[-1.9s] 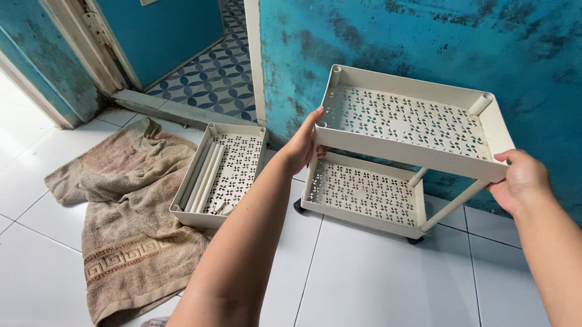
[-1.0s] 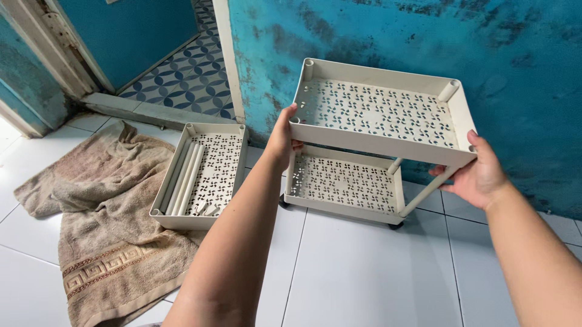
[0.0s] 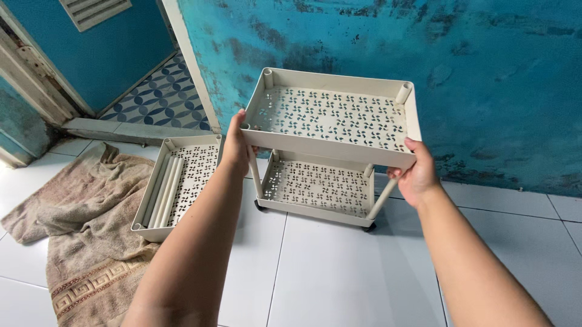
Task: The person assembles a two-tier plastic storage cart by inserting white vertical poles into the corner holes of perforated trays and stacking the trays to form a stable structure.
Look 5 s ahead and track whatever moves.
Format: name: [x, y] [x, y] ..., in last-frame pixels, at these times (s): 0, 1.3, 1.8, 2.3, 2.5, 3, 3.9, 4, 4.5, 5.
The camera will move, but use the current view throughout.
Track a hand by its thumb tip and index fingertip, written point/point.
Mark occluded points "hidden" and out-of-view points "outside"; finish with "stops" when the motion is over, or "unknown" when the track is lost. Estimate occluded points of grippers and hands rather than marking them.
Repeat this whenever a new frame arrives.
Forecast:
white perforated upper cart tray: [329, 116] [289, 117] [291, 116] [291, 116] [292, 115] [295, 114] [298, 122] [302, 119] [323, 120] [365, 134]
white wheeled cart base with poles: [316, 188] [302, 194] [304, 195] [303, 193] [304, 192] [301, 189] [292, 192] [292, 191] [311, 190] [336, 205]
left hand: [241, 112]/[254, 123] [353, 153]/[356, 138] [359, 152]/[363, 139] [364, 144]/[367, 143] [369, 133]/[362, 143] [355, 142]/[354, 146] [287, 141]/[277, 120] [232, 139]/[206, 125] [243, 133]/[242, 127] [280, 169]/[277, 161]
right hand: [409, 140]/[393, 142] [380, 120]/[360, 116] [374, 95]/[355, 113] [373, 105]/[358, 117] [357, 115]/[369, 114] [353, 125]/[344, 130] [361, 129]/[349, 128] [369, 128]/[355, 128] [388, 104]/[384, 117] [297, 117]/[313, 107]

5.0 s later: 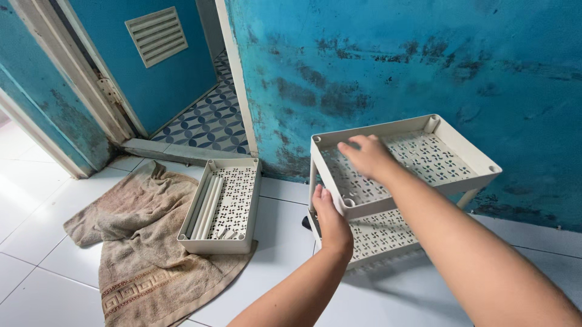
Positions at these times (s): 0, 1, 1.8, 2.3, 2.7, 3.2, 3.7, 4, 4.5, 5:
white perforated upper cart tray: [405, 165] [405, 165] [397, 166] [398, 163] [401, 162] [403, 163] [398, 166] [398, 165] [396, 165] [391, 167]
white wheeled cart base with poles: [373, 232] [361, 229] stops
left hand: [324, 193]/[318, 185] [325, 165]/[322, 161] [326, 165]/[321, 165] [321, 171]/[332, 173] [330, 137]/[341, 149] [325, 140]/[336, 145] [315, 136]/[330, 155] [318, 139]/[331, 154] [311, 155]/[326, 181] [310, 158]/[328, 187]
right hand: [340, 147]/[353, 139] [330, 167]/[327, 146] [329, 167]/[326, 143] [328, 168]/[327, 146] [328, 171]/[324, 150] [326, 170]/[322, 153] [329, 171]/[326, 150] [332, 160]/[330, 147] [319, 142]/[327, 154] [325, 145]/[332, 154]

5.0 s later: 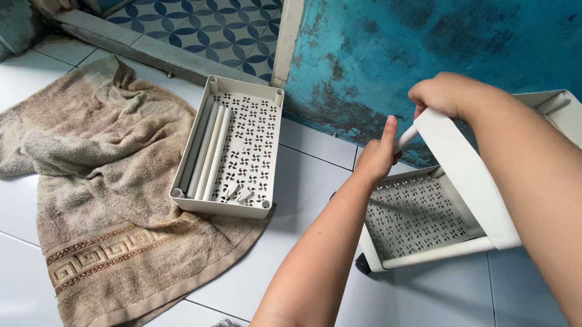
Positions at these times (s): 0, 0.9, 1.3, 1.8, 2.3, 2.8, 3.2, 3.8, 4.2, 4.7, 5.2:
white perforated upper cart tray: [527, 163] [545, 166] [553, 158] [571, 173] outside [554, 157] [502, 148] [505, 144] [466, 127] [470, 142] [452, 134]
white wheeled cart base with poles: [423, 218] [430, 223] [446, 233] [472, 255] [481, 255] [462, 236] [438, 223] [438, 221] [416, 208] [414, 236] [398, 221]
left hand: [390, 120]/[395, 162] [446, 126]/[432, 138] [440, 116]/[396, 113] [449, 140]/[412, 104] [459, 149]/[424, 103] [430, 121]/[405, 120] [400, 125]/[390, 112] [406, 110]/[395, 101] [527, 184]/[480, 144] [509, 201]/[466, 150] [521, 210]/[472, 159]
right hand: [416, 103]/[419, 119] [404, 101]/[401, 104] [464, 145]/[469, 117] [497, 195]/[475, 191] [508, 199]/[487, 194] [497, 154]/[498, 140] outside outside [517, 191]/[528, 184] [577, 175]/[562, 179] [530, 133]/[489, 148]

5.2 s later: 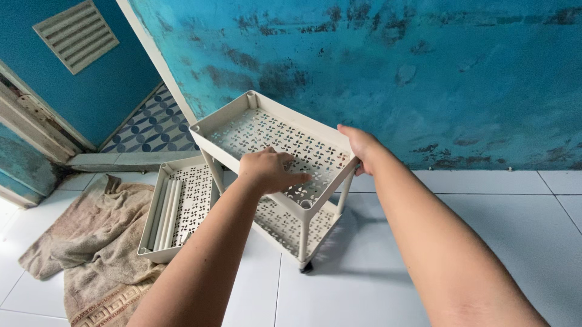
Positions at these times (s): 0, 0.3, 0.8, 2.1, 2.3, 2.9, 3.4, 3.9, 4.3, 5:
white perforated upper cart tray: [276, 150] [274, 158] [271, 160] [270, 159] [271, 158] [293, 151] [309, 145] [311, 128] stops
white wheeled cart base with poles: [284, 221] [274, 227] [290, 228] [292, 230] [292, 231] [290, 228] [307, 213] [314, 191] stops
left hand: [311, 185]/[290, 161] [307, 175]/[293, 152] [253, 163]/[206, 139] [234, 172]/[202, 151] [234, 172]/[201, 151] [251, 162]/[220, 150] [300, 153]/[243, 139] [282, 165]/[264, 154] [281, 163]/[266, 138] [171, 221]/[158, 208]
right hand: [338, 127]/[333, 145] [344, 145]/[337, 159] [348, 153]/[335, 157] [346, 162]/[333, 179] [347, 162]/[334, 180] [283, 237]/[306, 201] [360, 203]/[360, 183] [380, 159]/[380, 141] [374, 165]/[371, 136] [207, 224]/[196, 214]

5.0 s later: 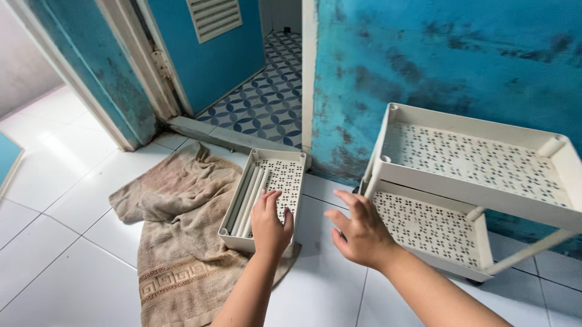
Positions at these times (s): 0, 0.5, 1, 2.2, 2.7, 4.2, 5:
small white plastic hook: hidden hidden [273, 236] outside outside [376, 128] [375, 127]
left hand: [286, 210]/[279, 192] [249, 217]/[243, 207] [252, 221]/[247, 210] [437, 178]/[438, 152] [439, 195]/[417, 182] [385, 169]/[378, 155] [386, 168]/[377, 157]
right hand: [334, 228]/[330, 214] [275, 240]/[272, 230] [273, 241]/[273, 234] outside outside [379, 127]/[384, 125] [376, 128]/[385, 123]

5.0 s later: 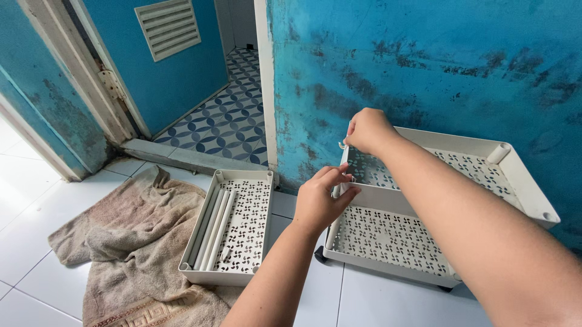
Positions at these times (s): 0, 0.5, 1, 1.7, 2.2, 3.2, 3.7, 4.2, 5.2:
small white plastic hook: [226, 255] [226, 255] [226, 255] [226, 255] [226, 255] [226, 255] [233, 261] [252, 214] [346, 151]
left hand: [357, 190]/[347, 178] [358, 190]/[348, 176] [359, 190]/[346, 179] [357, 189]/[345, 181] [358, 189]/[346, 181] [177, 241]/[173, 239] [193, 235]/[192, 233] [211, 229]/[208, 226] [387, 228]/[365, 169]
right hand: [344, 145]/[353, 139] [344, 143]/[349, 143] [344, 141]/[351, 140] [351, 145]/[350, 138] [353, 141]/[351, 141] [230, 240]/[230, 236] [236, 264]/[233, 259] [254, 220]/[252, 210] [354, 145]/[349, 141]

